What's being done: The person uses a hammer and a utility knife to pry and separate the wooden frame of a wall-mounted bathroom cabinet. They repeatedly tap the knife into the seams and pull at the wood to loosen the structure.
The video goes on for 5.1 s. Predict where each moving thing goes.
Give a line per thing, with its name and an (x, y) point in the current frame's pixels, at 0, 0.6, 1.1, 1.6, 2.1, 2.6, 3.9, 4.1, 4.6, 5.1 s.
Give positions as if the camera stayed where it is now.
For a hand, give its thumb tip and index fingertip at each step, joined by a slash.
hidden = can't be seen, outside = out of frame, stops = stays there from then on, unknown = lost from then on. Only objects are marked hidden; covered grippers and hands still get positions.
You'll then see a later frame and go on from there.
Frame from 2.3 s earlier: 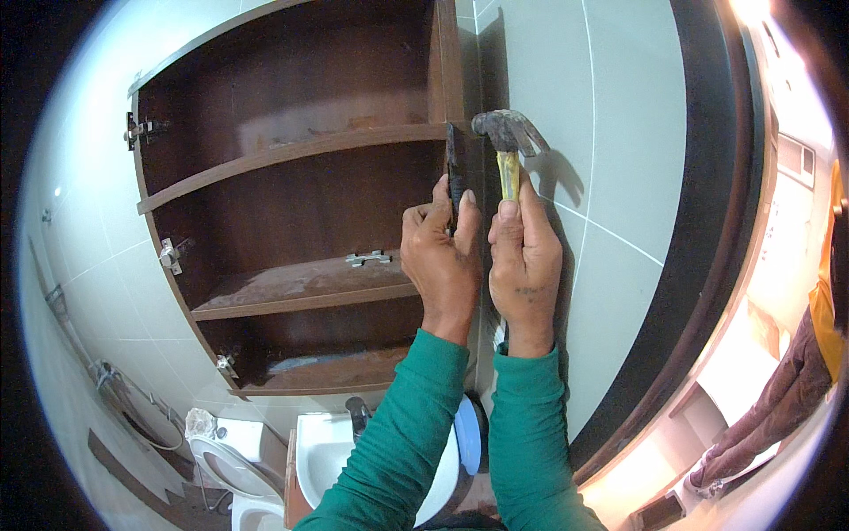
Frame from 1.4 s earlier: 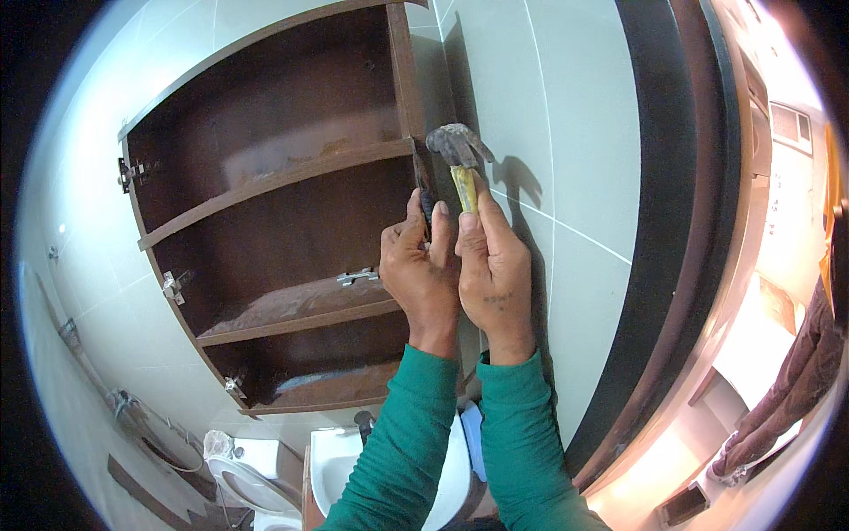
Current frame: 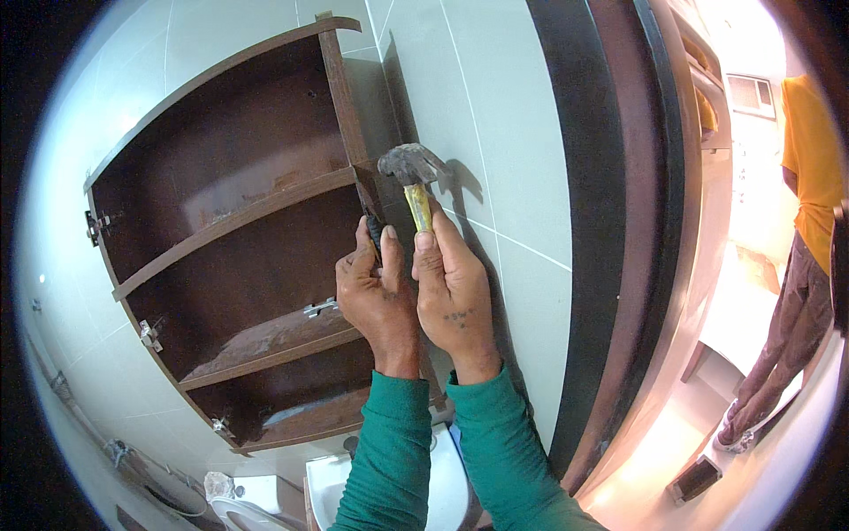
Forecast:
claw hammer with yellow and black handle: (418, 203) (422, 196) (434, 193) (446, 172) (418, 158) (405, 147) (394, 147) (393, 146) (497, 233) (480, 292)
black and yellow utility knife: (373, 226) (382, 222) (392, 218) (400, 214) (398, 221) (398, 229) (388, 228) (391, 231) (380, 224) (378, 223)
left hand: (391, 235)/(367, 221) (398, 232)/(376, 218) (410, 232)/(381, 220) (416, 231)/(384, 213) (418, 237)/(381, 215) (418, 241)/(377, 212) (417, 245)/(380, 214) (415, 245)/(381, 213) (400, 230)/(377, 219) (396, 230)/(377, 222)
right hand: (422, 232)/(424, 198) (429, 227)/(429, 189) (439, 221)/(432, 199) (418, 199)/(427, 199) (372, 172)/(388, 168) (372, 171)/(388, 174) (371, 170)/(389, 178) (367, 170)/(386, 177) (448, 283)/(453, 274) (461, 332)/(452, 302)

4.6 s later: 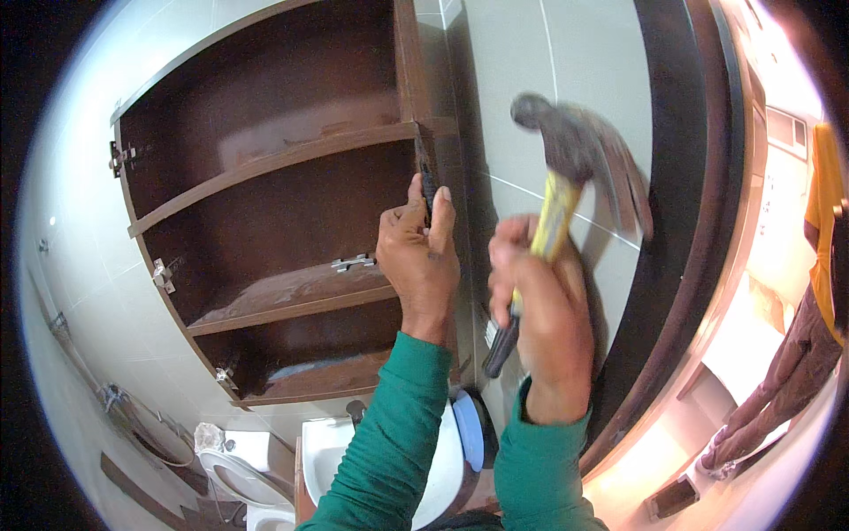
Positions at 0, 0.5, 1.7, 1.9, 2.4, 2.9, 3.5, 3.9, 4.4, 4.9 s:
claw hammer with yellow and black handle: (557, 210) (528, 266) (477, 169) (470, 168) (465, 166) (474, 162) (469, 166) (461, 178) (468, 170) (502, 172)
right hand: (504, 250)/(506, 243) (506, 302)/(496, 272) (479, 196)/(470, 216) (477, 196)/(469, 217) (473, 191)/(466, 210) (483, 190)/(467, 215) (478, 194)/(465, 212) (464, 200)/(461, 216) (476, 194)/(467, 209) (490, 197)/(477, 213)

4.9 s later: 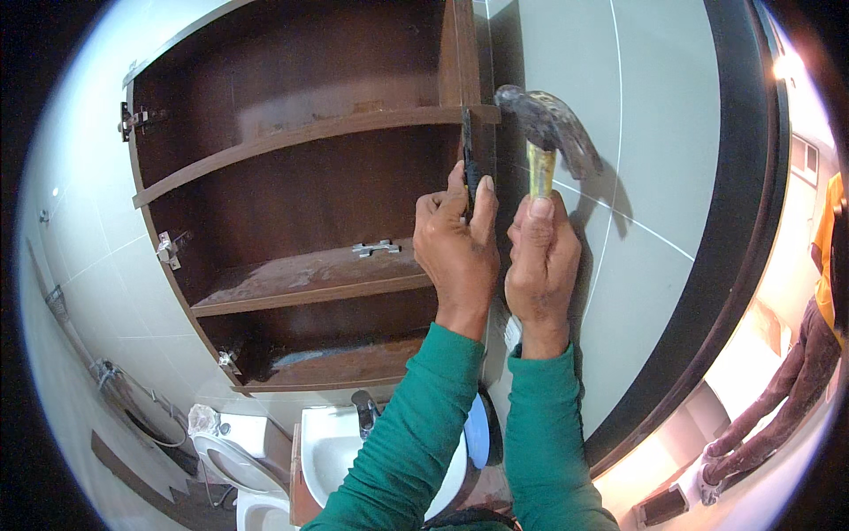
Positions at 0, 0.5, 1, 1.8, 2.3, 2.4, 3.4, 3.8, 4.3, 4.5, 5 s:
claw hammer with yellow and black handle: (540, 169) (529, 175) (547, 166) (552, 122) (516, 76) (521, 74) (528, 111) (517, 105) (524, 120) (532, 207) (558, 300)
black and yellow utility knife: (471, 170) (470, 170) (476, 170) (472, 171) (369, 329) (358, 339) (356, 456) (380, 455) (363, 451) (372, 352) (455, 186)
left hand: (485, 186)/(461, 165) (484, 186)/(463, 167) (489, 185)/(466, 167) (481, 187)/(459, 165) (387, 340)/(365, 306) (373, 354)/(351, 319) (366, 472)/(354, 443) (392, 470)/(379, 440) (375, 463)/(360, 433) (394, 368)/(372, 324) (470, 206)/(450, 175)
right hand: (529, 193)/(510, 208) (528, 198)/(506, 216) (531, 195)/(511, 209) (515, 150)/(516, 143) (489, 116)/(493, 105) (490, 113)/(495, 104) (494, 115)/(511, 110) (493, 127)/(499, 139) (490, 137)/(504, 151) (502, 195)/(512, 208) (546, 300)/(529, 278)

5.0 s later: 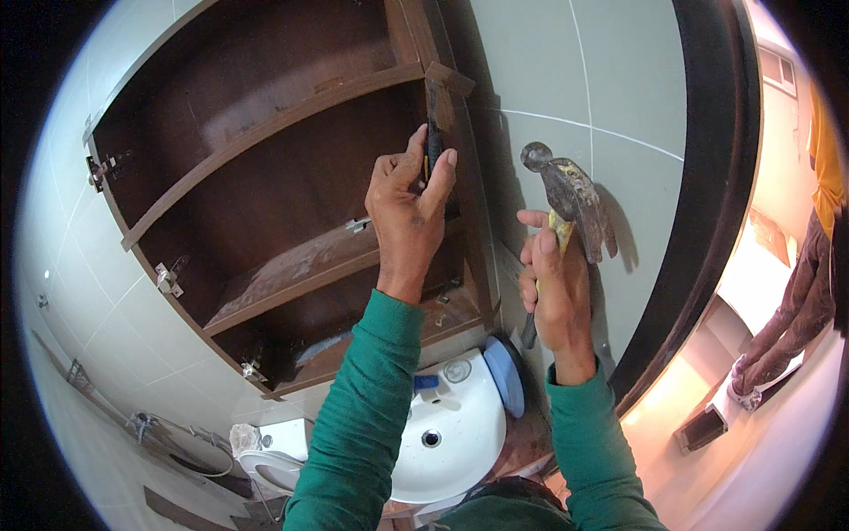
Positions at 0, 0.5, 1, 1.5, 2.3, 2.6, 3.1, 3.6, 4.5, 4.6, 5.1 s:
claw hammer with yellow and black handle: (560, 231) (561, 231) (548, 223) (547, 210) (475, 108) (481, 77) (500, 63) (538, 186) (584, 489) (583, 489) (577, 482)
black and yellow utility knife: (434, 141) (435, 133) (438, 133) (441, 132) (435, 136) (416, 214) (336, 336) (310, 357) (483, 454) (492, 456) hidden
small piece of brown wood edging: (450, 78) (450, 78) (450, 78) (450, 78) (443, 77) (441, 76) (451, 85) (479, 189) hidden hidden hidden
left hand: (453, 157)/(426, 131) (456, 144)/(430, 122) (458, 145)/(431, 122) (460, 144)/(434, 125) (456, 147)/(434, 122) (435, 225)/(407, 190) (355, 343)/(331, 312) (323, 369)/(306, 340) (500, 460)/(490, 453) (509, 463)/(498, 450) (533, 444)/(527, 438)
right hand: (547, 232)/(527, 216) (549, 232)/(526, 219) (541, 228)/(523, 218) (537, 220)/(521, 223) (464, 115)/(481, 135) (452, 87)/(468, 70) (454, 92)/(470, 99) (491, 201)/(503, 197) (569, 494)/(580, 495) (570, 495)/(581, 495) (579, 489)/(583, 481)

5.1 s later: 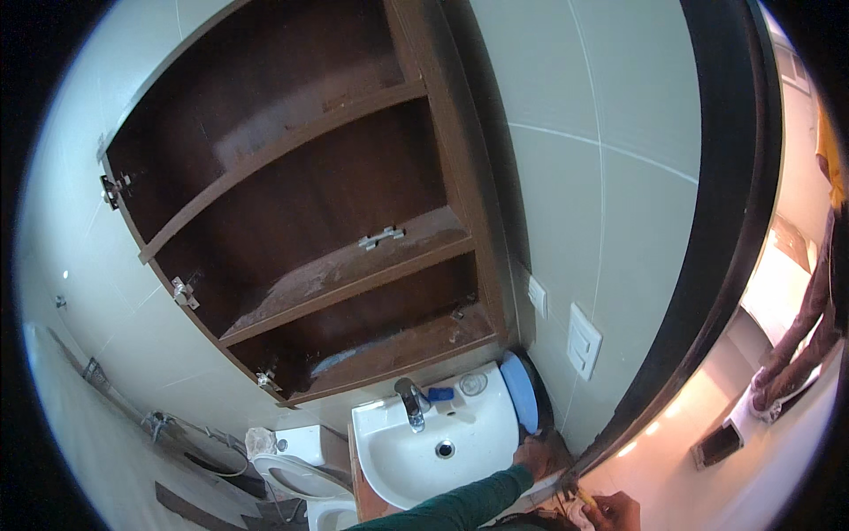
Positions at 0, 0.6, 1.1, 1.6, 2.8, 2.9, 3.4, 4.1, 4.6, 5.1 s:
claw hammer with yellow and black handle: (585, 499) (565, 481) (532, 477) (553, 466) (547, 466) (540, 472) (552, 474) (468, 144) (458, 123) (469, 120)
left hand: (547, 457)/(541, 451) (509, 440)/(504, 434) (412, 90)/(390, 92) (415, 91)/(394, 88) (453, 100)/(446, 127) (441, 85)/(441, 119) (434, 117)/(427, 122) (361, 103)/(347, 112) (361, 100)/(348, 115) (357, 102)/(341, 111)
right hand: (587, 507)/(592, 498) (581, 491)/(577, 491) (556, 490)/(546, 489) (565, 477)/(558, 474) (549, 475)/(553, 478) (543, 479)/(546, 490) (550, 486)/(547, 479) (467, 189)/(490, 127) (466, 162)/(484, 98) (467, 160)/(483, 97)

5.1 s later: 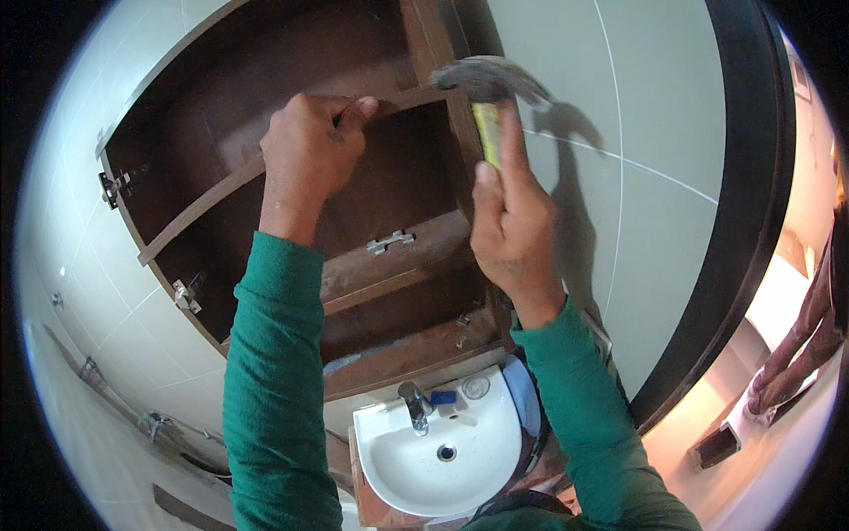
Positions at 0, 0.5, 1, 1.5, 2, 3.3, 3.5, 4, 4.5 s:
claw hammer with yellow and black handle: (487, 126) (488, 135) (542, 201) (554, 224) (514, 145) (497, 135) (501, 123) (488, 125) (485, 132)
left hand: (369, 103)/(351, 112) (369, 103)/(355, 116) (417, 107)/(385, 103) (439, 93)/(409, 90) (402, 121)/(363, 113) stops
right hand: (483, 167)/(502, 103) (479, 172)/(500, 112) (528, 238)/(550, 188) (546, 262)/(561, 213) (513, 175)/(526, 126) (493, 160)/(506, 115) (494, 149)/(501, 104) (493, 151)/(500, 106) (492, 161)/(498, 115)

